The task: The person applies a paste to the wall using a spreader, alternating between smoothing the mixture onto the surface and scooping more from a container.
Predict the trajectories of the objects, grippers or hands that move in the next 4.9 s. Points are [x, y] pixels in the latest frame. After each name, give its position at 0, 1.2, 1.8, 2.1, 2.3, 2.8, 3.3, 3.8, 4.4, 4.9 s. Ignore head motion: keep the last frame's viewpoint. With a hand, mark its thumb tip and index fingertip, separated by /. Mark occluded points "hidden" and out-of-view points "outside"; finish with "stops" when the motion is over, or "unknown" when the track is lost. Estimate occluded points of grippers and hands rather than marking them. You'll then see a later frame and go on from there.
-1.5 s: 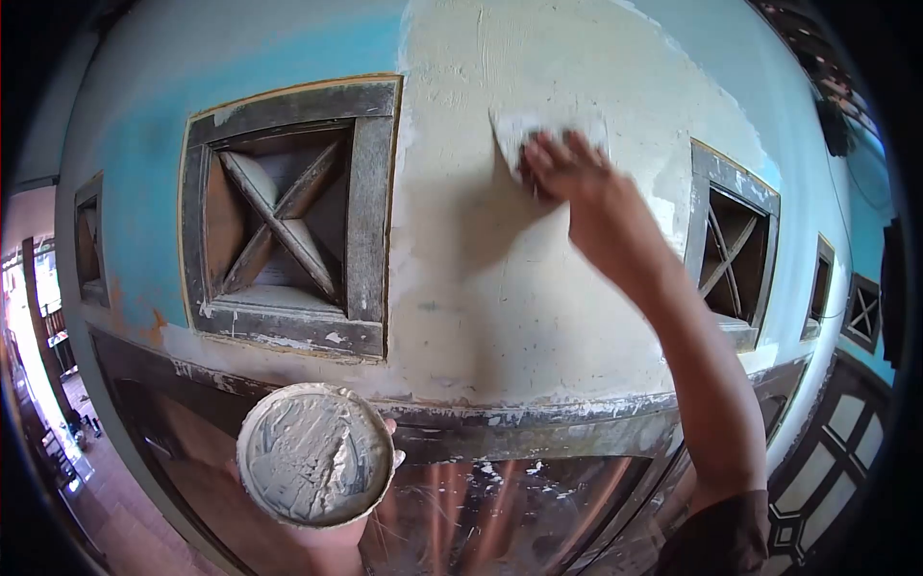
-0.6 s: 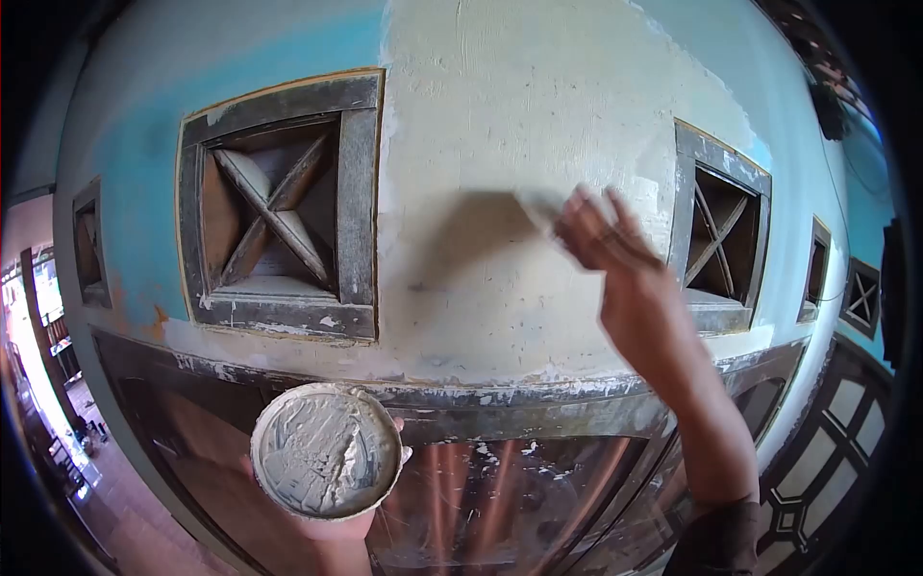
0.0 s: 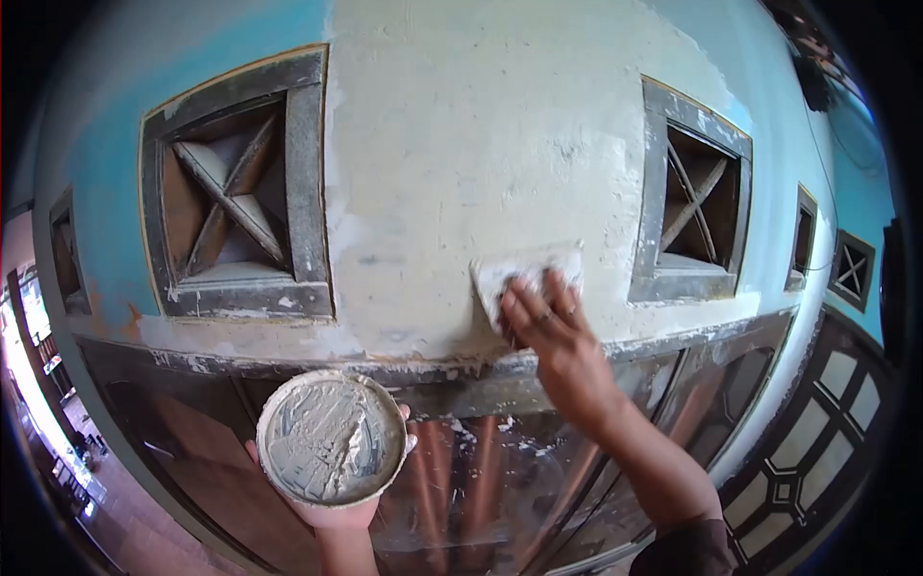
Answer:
round container of paste: [332, 439] [408, 454] [408, 454] [384, 462] [376, 463] [391, 476] [507, 516] [541, 510] [571, 511] [561, 506]
flat paste-covered spreader: [528, 287] [587, 248] [587, 158] [555, 351] [594, 333] [561, 342] [589, 459] [588, 483] [618, 478] [602, 513]
left hand: [250, 446]/[324, 379] [325, 462]/[400, 398] [321, 460]/[396, 394] [305, 468]/[378, 410] [300, 468]/[364, 410] [316, 476]/[381, 425] [447, 500]/[505, 478] [482, 498]/[531, 475] [519, 495]/[570, 474] [510, 498]/[554, 474]
right hand: [557, 335]/[508, 290] [601, 290]/[575, 245] [608, 205]/[586, 152] [559, 385]/[546, 347] [593, 371]/[584, 326] [575, 373]/[554, 338] [599, 479]/[594, 463] [607, 504]/[594, 486] [636, 498]/[624, 475] [629, 534]/[611, 516]

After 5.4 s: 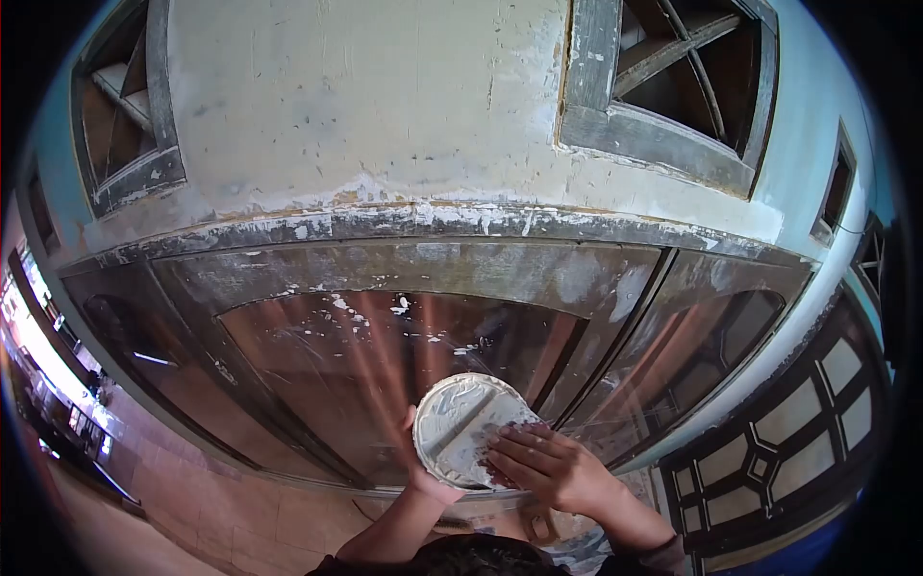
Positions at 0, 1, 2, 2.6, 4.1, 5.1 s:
round container of paste: [472, 431] [465, 427] [467, 423] [475, 431] [467, 427] [447, 424]
flat paste-covered spreader: [490, 442] [489, 447] [541, 401] [494, 438] [547, 382] [542, 384]
left hand: [402, 410]/[466, 389] [396, 410]/[456, 384] [401, 403]/[459, 380] [408, 414]/[467, 391] [390, 429]/[442, 389] [365, 414]/[433, 377]
right hand: [517, 483]/[494, 454] [519, 484]/[494, 459] [553, 428]/[543, 410] [529, 475]/[507, 445] [567, 403]/[561, 379] [572, 404]/[572, 374]

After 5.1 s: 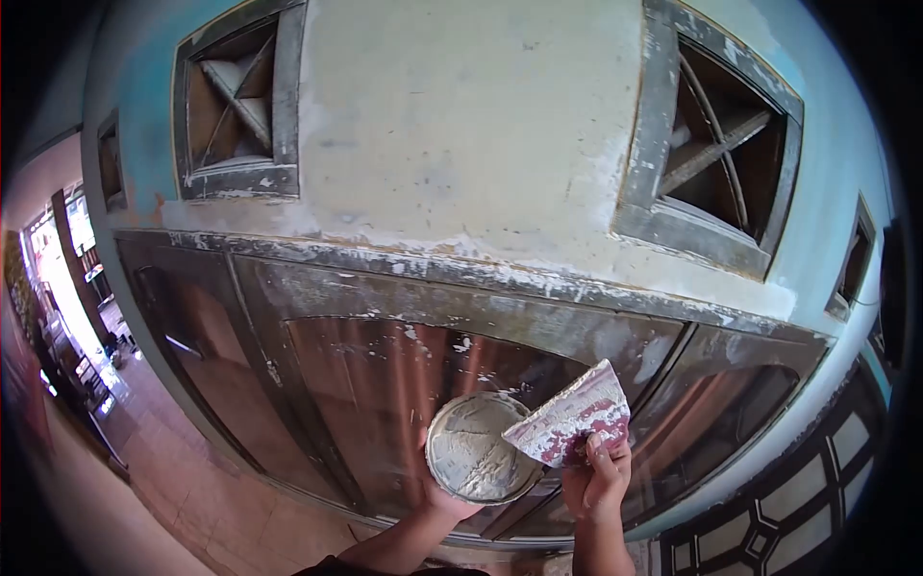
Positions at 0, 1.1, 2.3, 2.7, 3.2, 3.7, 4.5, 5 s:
round container of paste: [485, 448] [186, 397] [207, 391] [211, 392] [213, 396] [211, 402] [214, 396] [218, 399]
flat paste-covered spreader: [573, 419] [279, 253] [303, 247] [295, 235] [281, 257] [289, 255] [313, 262] [325, 265]
left hand: [415, 429]/[479, 408] [147, 415]/[181, 359] [167, 406]/[200, 357] [171, 409]/[208, 360] [175, 411]/[209, 364] [173, 415]/[210, 369] [176, 409]/[208, 363] [178, 407]/[210, 363]
right hand: [594, 438]/[597, 414] [264, 312]/[256, 263] [284, 292]/[279, 247] [274, 287]/[268, 240] [269, 308]/[259, 260] [273, 303]/[263, 254] [298, 304]/[288, 258] [316, 307]/[303, 260]

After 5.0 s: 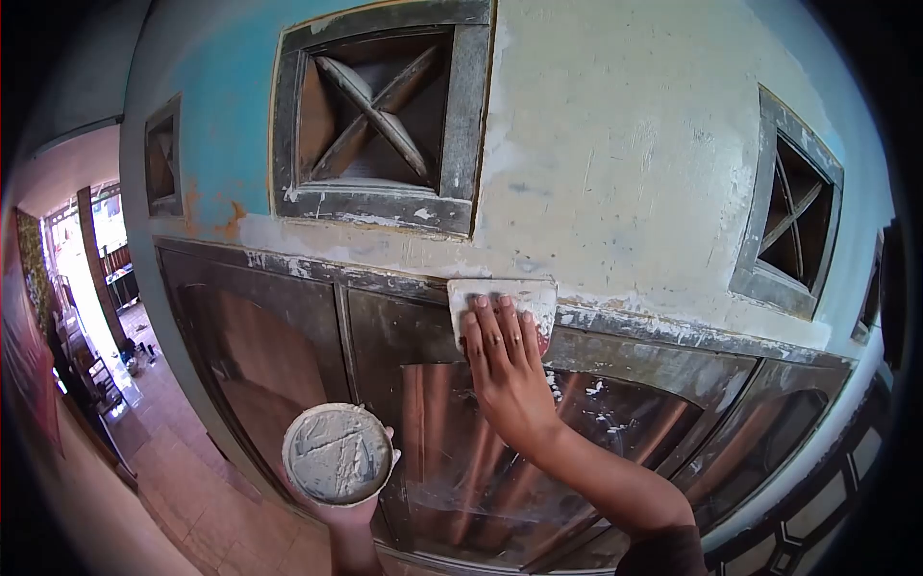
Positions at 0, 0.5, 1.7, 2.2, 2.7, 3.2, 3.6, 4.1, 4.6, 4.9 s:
round container of paste: [337, 455] [343, 456] hidden [263, 389] [277, 390] [330, 383] [372, 380] [369, 383] [355, 391] [326, 400]
flat paste-covered spreader: [502, 314] [512, 298] [535, 304] [555, 309] [565, 321] [632, 327] [660, 321] [677, 319] [684, 267] [731, 274]
right hand: [484, 357]/[478, 307] [496, 354]/[488, 304] [525, 355]/[514, 306] [545, 358]/[532, 305] [559, 366]/[553, 313] [625, 361]/[625, 314] [647, 357]/[651, 309] [671, 351]/[668, 307] [680, 307]/[674, 258] [723, 318]/[715, 271]

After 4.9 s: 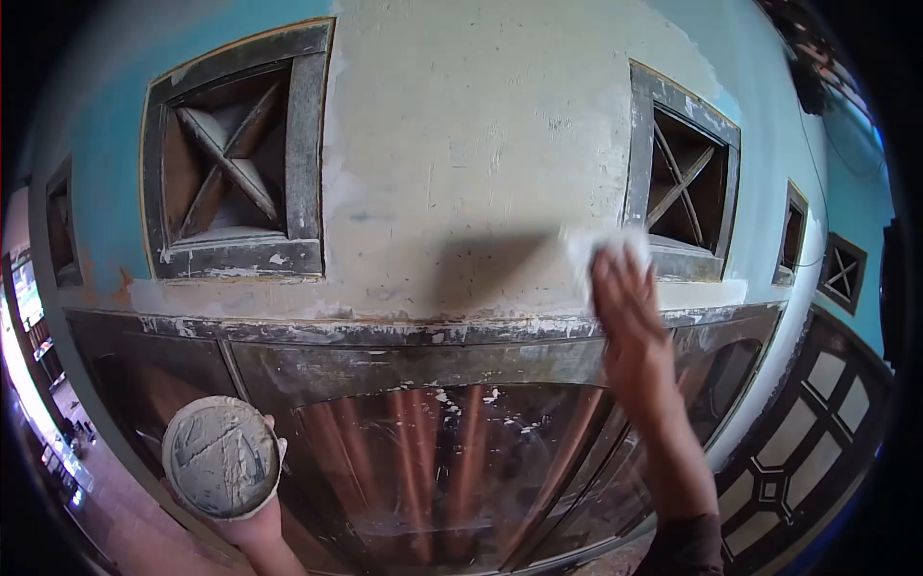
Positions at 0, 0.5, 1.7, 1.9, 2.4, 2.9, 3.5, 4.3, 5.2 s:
round container of paste: [222, 458] [233, 453] [243, 440] [259, 428] [257, 424] [277, 427] [296, 437] [447, 472] [555, 459]
flat paste-covered spreader: [607, 261] [580, 349] [554, 302] [591, 128] [586, 271] [546, 343] [524, 315] [593, 411] [589, 458]
left hand: [173, 482]/[195, 415] [190, 474]/[216, 411] [193, 471]/[226, 395] [199, 462]/[235, 382] [201, 452]/[233, 377] [220, 453]/[259, 380] [232, 479]/[256, 390] [383, 486]/[428, 434] [490, 461]/[542, 425]
right hand: [607, 307]/[586, 262] [575, 378]/[572, 342] [582, 332]/[551, 289] [615, 178]/[583, 120] [599, 320]/[579, 265] [556, 378]/[540, 330] [526, 361]/[511, 314] [610, 447]/[602, 407] [622, 482]/[600, 461]

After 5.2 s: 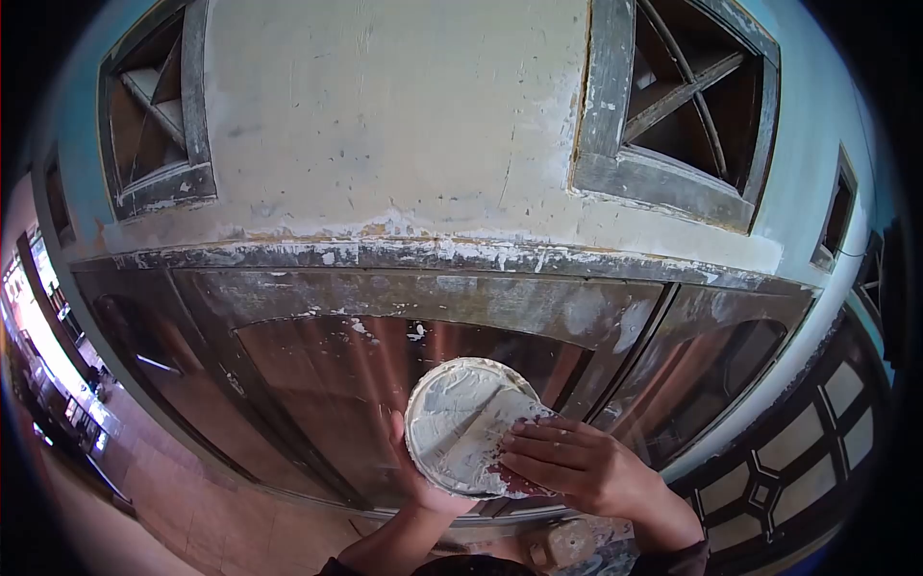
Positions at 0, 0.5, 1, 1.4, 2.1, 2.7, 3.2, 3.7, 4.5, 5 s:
round container of paste: [472, 428] [472, 429] [470, 427] [463, 424] [498, 425] [453, 410] [263, 376] [187, 363] [59, 230] [82, 246]
flat paste-covered spreader: [498, 444] [485, 436] [481, 437] [496, 445] [607, 421] [676, 302] outside outside outside outside
left hand: [386, 414]/[466, 381] [385, 418]/[467, 385] [382, 418]/[459, 383] [383, 413]/[458, 379] [416, 407]/[486, 377] [368, 393]/[465, 350] [190, 377]/[274, 306] [140, 367]/[196, 309] [30, 270]/[41, 204] [42, 284]/[62, 219]
right hand: [537, 488]/[508, 454] [522, 481]/[492, 448] [522, 479]/[492, 450] [530, 484]/[501, 457] [587, 442]/[578, 418] [697, 353]/[699, 307] outside outside outside outside

